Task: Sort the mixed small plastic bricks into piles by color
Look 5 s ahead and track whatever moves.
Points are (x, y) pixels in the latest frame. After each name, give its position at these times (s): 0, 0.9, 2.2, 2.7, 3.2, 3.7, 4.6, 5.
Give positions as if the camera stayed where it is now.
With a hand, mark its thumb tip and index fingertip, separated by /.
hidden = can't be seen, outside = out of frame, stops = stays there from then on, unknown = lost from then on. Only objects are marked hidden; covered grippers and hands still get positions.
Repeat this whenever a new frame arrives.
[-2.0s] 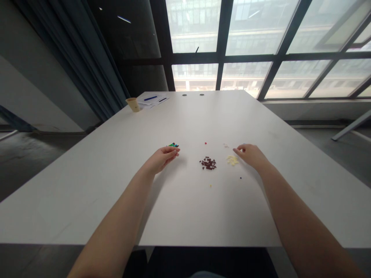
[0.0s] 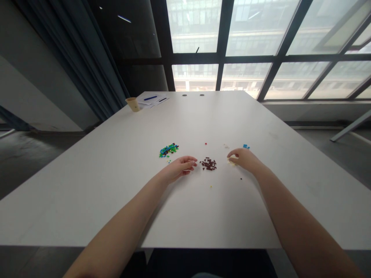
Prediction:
cream brick: hidden (168, 158) (201, 170) (197, 172) (223, 153) (227, 158) hidden hidden
left hand: (197, 163)/(196, 162) (167, 162)/(168, 160) (204, 173)/(199, 170) (204, 173)/(200, 173) (200, 165)/(203, 160) (199, 163)/(202, 160) (185, 152)/(187, 150) (186, 152)/(187, 150)
right hand: (231, 158)/(229, 158) (230, 150)/(230, 153) (223, 154)/(223, 157) (206, 176)/(199, 174) (223, 154)/(221, 154) (228, 157)/(225, 157) (226, 157)/(226, 159) (228, 154)/(227, 155)

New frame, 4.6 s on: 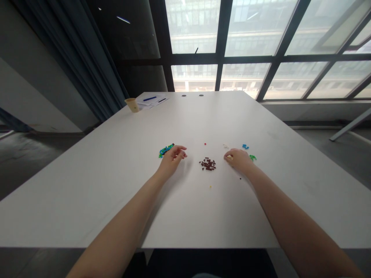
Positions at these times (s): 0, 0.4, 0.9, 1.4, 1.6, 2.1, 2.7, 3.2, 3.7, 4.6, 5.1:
green brick: hidden hidden hidden hidden hidden hidden (177, 155) (201, 168) (200, 169) (245, 153) (245, 154)
left hand: (184, 152)/(186, 150) (185, 152)/(186, 150) (184, 152)/(186, 150) (184, 152)/(187, 151) (184, 152)/(186, 151) (167, 156)/(170, 156) (179, 156)/(179, 157) (202, 169)/(198, 166) (202, 170)/(199, 163) (198, 163)/(197, 159) (196, 161)/(196, 158)
right hand: (226, 157)/(225, 158) (227, 154)/(226, 155) (222, 157)/(222, 157) (221, 159)/(220, 161) (227, 155)/(227, 158) (232, 154)/(228, 157) (229, 152)/(226, 153) (214, 157)/(210, 158) (203, 170)/(200, 171) (246, 154)/(245, 154) (250, 155)/(246, 156)

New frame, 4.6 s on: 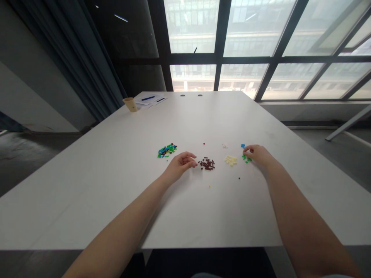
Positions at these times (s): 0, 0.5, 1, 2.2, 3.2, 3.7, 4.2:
tiny light blue brick: (167, 161) (167, 161) (167, 161) (204, 167) (204, 166) (215, 152) (249, 148)
left hand: (197, 163)/(196, 159) (195, 161)/(195, 158) (166, 162)/(169, 161) (201, 166)/(201, 163) (204, 166)/(205, 164) (204, 163)/(203, 161) (203, 161)/(203, 163)
right hand: (244, 153)/(244, 153) (248, 155)/(245, 155) (241, 148)/(237, 148) (221, 152)/(217, 153) (207, 167)/(202, 167) (218, 152)/(215, 154) (250, 148)/(248, 148)

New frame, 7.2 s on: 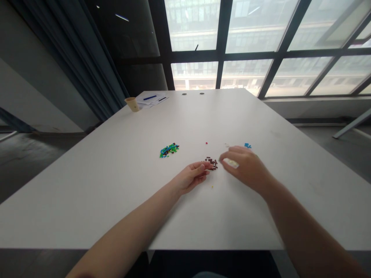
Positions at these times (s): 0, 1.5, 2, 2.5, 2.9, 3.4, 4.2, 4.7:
green brick: hidden (167, 156) (200, 166) (202, 177) (203, 176) (237, 151) (253, 153) hidden
left hand: (206, 165)/(210, 165) (167, 157)/(168, 157) (200, 167)/(199, 164) (200, 176)/(205, 168) (205, 178)/(209, 165) (204, 170)/(205, 162) (194, 155)/(195, 155) (165, 159)/(166, 156)
right hand: (225, 159)/(222, 162) (257, 145)/(264, 154) (238, 149)/(248, 157) (221, 161)/(229, 169) (208, 179)/(204, 177) (238, 152)/(238, 152) (252, 152)/(253, 155) (252, 147)/(263, 156)

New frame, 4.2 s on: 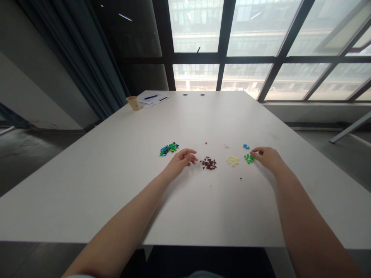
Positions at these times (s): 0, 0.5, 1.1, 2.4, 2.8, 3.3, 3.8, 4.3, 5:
light blue brick: hidden hidden (167, 153) (204, 167) (206, 168) (238, 145) (249, 150) stops
left hand: (194, 154)/(195, 153) (166, 157)/(167, 155) (167, 154)/(168, 155) (203, 169)/(203, 165) (204, 170)/(205, 166) (202, 168)/(200, 165) (198, 164)/(198, 161) (183, 151)/(183, 146) (172, 153)/(174, 153)
right hand: (250, 153)/(251, 155) (250, 147)/(261, 156) (248, 148)/(259, 156) (226, 156)/(225, 157) (210, 170)/(207, 168) (240, 147)/(238, 147) (252, 151)/(253, 151) (254, 145)/(255, 151) (238, 149)/(249, 157)

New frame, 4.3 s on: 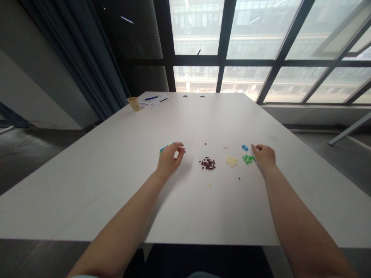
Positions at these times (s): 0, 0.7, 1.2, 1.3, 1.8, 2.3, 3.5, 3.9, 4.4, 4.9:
dark brown brick: hidden (170, 152) (181, 152) (188, 155) (202, 162) (204, 165) (214, 162) hidden hidden hidden
left hand: (183, 150)/(183, 146) (172, 152)/(174, 152) (181, 151)/(182, 152) (186, 152)/(188, 151) (198, 161)/(199, 158) (202, 165)/(203, 164) (201, 162)/(199, 164) (160, 142)/(161, 139) (169, 152)/(169, 150) (170, 151)/(171, 151)
right hand: (252, 146)/(253, 151) (237, 149)/(247, 156) (237, 149)/(248, 156) (237, 149)/(247, 156) (235, 149)/(245, 156) (216, 160)/(215, 160) (216, 162)/(215, 166) (228, 151)/(236, 160) (225, 154)/(233, 161) (224, 155)/(232, 162)

